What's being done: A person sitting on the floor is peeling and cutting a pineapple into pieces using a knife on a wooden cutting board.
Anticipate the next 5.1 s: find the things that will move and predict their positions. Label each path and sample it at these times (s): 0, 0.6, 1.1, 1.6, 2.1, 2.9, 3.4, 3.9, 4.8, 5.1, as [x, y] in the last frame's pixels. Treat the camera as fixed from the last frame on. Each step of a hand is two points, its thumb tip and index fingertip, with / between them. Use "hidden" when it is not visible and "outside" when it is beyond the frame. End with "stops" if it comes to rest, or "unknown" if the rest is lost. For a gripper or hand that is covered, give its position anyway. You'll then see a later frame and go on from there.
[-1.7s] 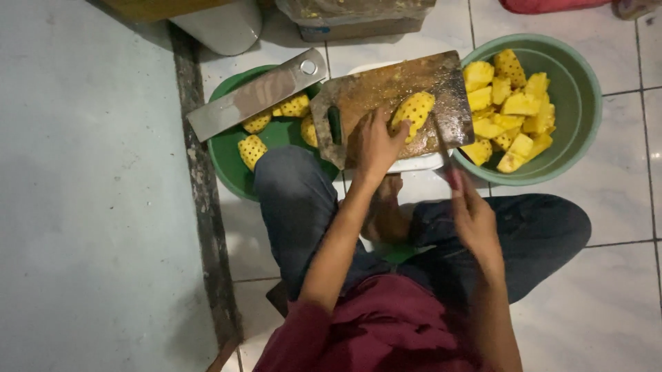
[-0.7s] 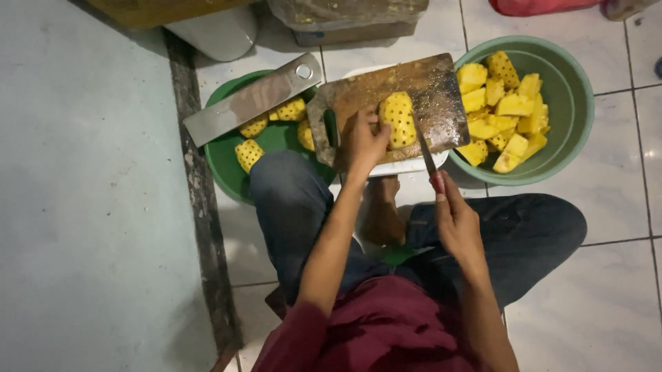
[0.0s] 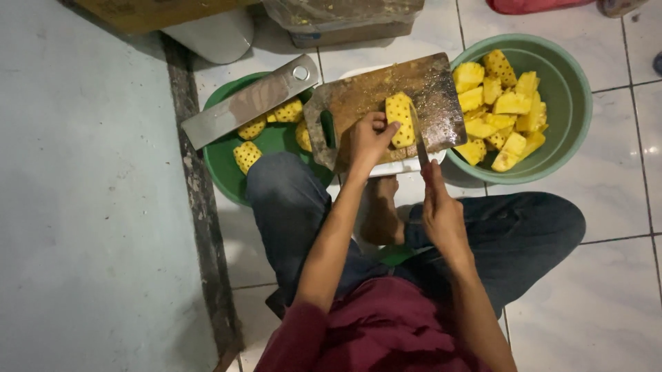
red-handled knife: [420, 145] [416, 143] [415, 141] [411, 123] [416, 148] [440, 161] [440, 153] [429, 155] [414, 144] [415, 141]
peeled pineapple: [400, 120] [402, 118] [399, 119] [400, 118] [401, 120] [386, 110] [381, 100] [393, 118] [400, 118] [401, 122]
left hand: [398, 124]/[387, 118] [401, 137]/[391, 108] [402, 148]/[396, 112] [398, 147]/[398, 112] [397, 148]/[390, 112] [391, 138]/[372, 106] [379, 124]/[365, 91] [379, 133]/[377, 135] [399, 150]/[396, 116] [400, 148]/[397, 118]
right hand: [427, 189]/[430, 156] [426, 190]/[427, 155] [425, 182]/[421, 149] [420, 167]/[416, 137] [423, 201]/[424, 165] [443, 207]/[453, 179] [443, 193]/[451, 164] [429, 193]/[436, 158] [425, 192]/[423, 157] [428, 191]/[423, 148]

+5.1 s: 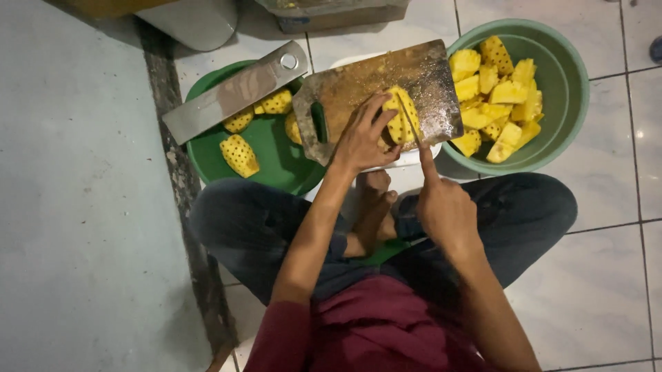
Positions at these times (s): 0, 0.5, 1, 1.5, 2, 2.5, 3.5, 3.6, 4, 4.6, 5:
red-handled knife: [416, 135] [412, 134] [405, 118] [414, 141] [409, 130] [423, 172] [407, 125] [404, 112] [411, 161] [421, 164] [413, 156]
right hand: [430, 187]/[424, 143] [426, 188]/[422, 146] [411, 165]/[414, 131] [422, 182]/[419, 145] [416, 170]/[414, 133] [429, 217]/[432, 185] [418, 164]/[413, 129] [417, 155]/[412, 121] [419, 214]/[419, 172] [427, 212]/[428, 183] [423, 202]/[423, 178]

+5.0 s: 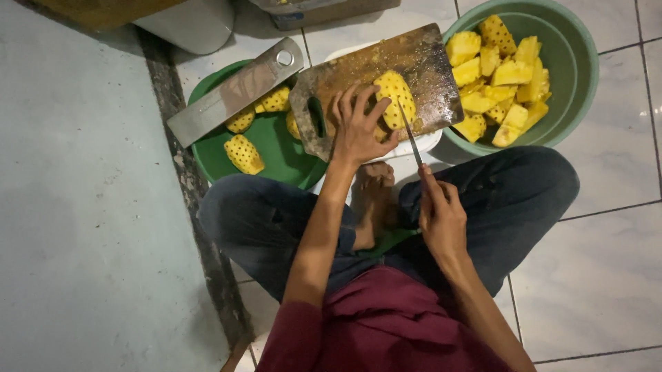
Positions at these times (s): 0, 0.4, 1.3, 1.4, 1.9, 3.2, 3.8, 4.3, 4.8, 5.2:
red-handled knife: [414, 147] [409, 137] [426, 174] [427, 176] [415, 152] [425, 164] [417, 153] [408, 126] [398, 103] [413, 151]
left hand: [399, 131]/[390, 102] [398, 133]/[389, 102] [398, 133]/[388, 100] [400, 133]/[389, 100] [399, 132]/[389, 100] [399, 135]/[389, 100] [399, 134]/[390, 102] [399, 134]/[390, 102] [381, 136]/[391, 101] [399, 135]/[390, 103]
right hand: [426, 193]/[425, 169] [419, 175]/[413, 144] [438, 232]/[436, 208] [437, 228]/[435, 204] [427, 201]/[422, 175] [435, 213]/[434, 189] [427, 200]/[426, 176] [420, 175]/[418, 145] [413, 148]/[405, 115] [425, 204]/[421, 168]

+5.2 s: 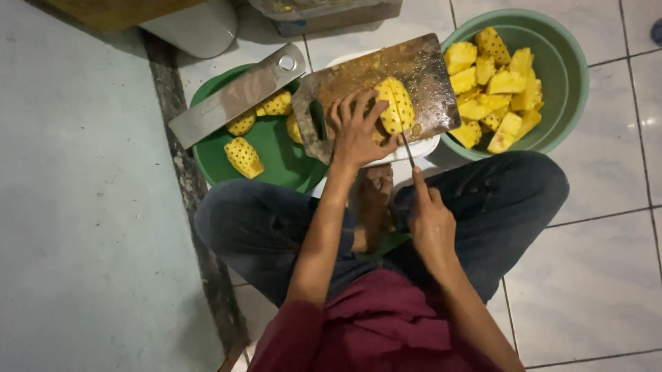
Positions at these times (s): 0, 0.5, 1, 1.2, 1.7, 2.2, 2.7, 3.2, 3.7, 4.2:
red-handled knife: [409, 153] [418, 181] [411, 152] [409, 151] [400, 126] [412, 168] [413, 158] [400, 123] [410, 162] [418, 176]
right hand: [419, 205]/[416, 169] [426, 232]/[426, 202] [422, 202]/[420, 174] [419, 196]/[415, 164] [412, 169]/[406, 136] [421, 221]/[420, 186] [426, 208]/[423, 179] [411, 162]/[405, 129] [421, 209]/[418, 174] [429, 228]/[427, 199]

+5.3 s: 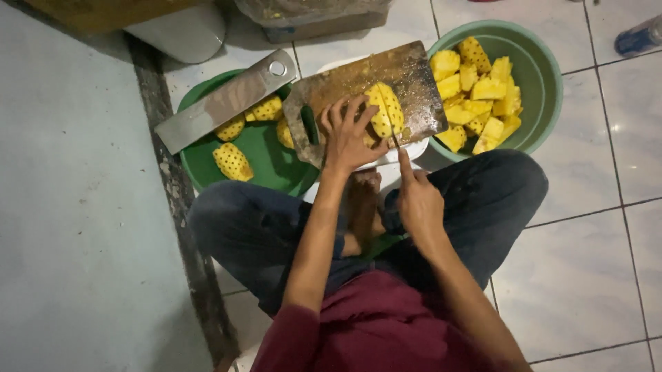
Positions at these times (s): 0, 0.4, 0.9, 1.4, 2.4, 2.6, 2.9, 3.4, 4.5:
red-handled knife: [396, 141] [406, 177] [404, 149] [390, 116] [399, 133] [392, 113] [396, 146] [409, 168] [395, 144]
right hand: [408, 185]/[402, 149] [418, 227]/[417, 196] [416, 196]/[412, 167] [402, 157]/[397, 126] [411, 180]/[407, 152] [401, 150]/[393, 121] [409, 194]/[403, 157] [421, 219]/[421, 195] [407, 187]/[402, 153]

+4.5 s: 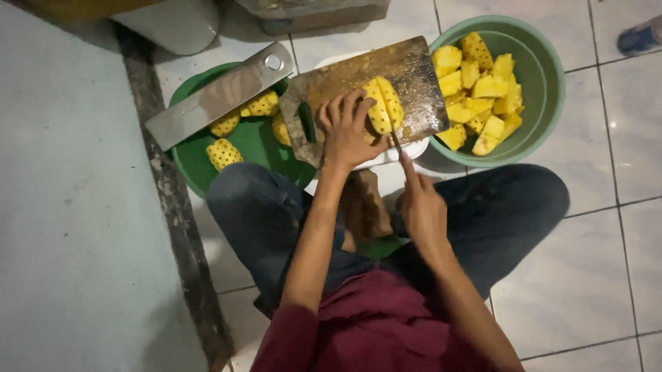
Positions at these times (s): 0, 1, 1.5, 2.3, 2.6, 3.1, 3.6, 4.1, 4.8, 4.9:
red-handled knife: [398, 145] [396, 124] [408, 171] [390, 125] [394, 137] [400, 160] [389, 126] [397, 140] stops
right hand: [409, 188]/[404, 153] [409, 174]/[400, 131] [419, 226]/[420, 194] [406, 175]/[401, 141] [402, 177]/[399, 144] [411, 207]/[406, 174] [403, 172]/[397, 137] [411, 195]/[405, 155] [415, 191]/[408, 152] [417, 188]/[411, 151]

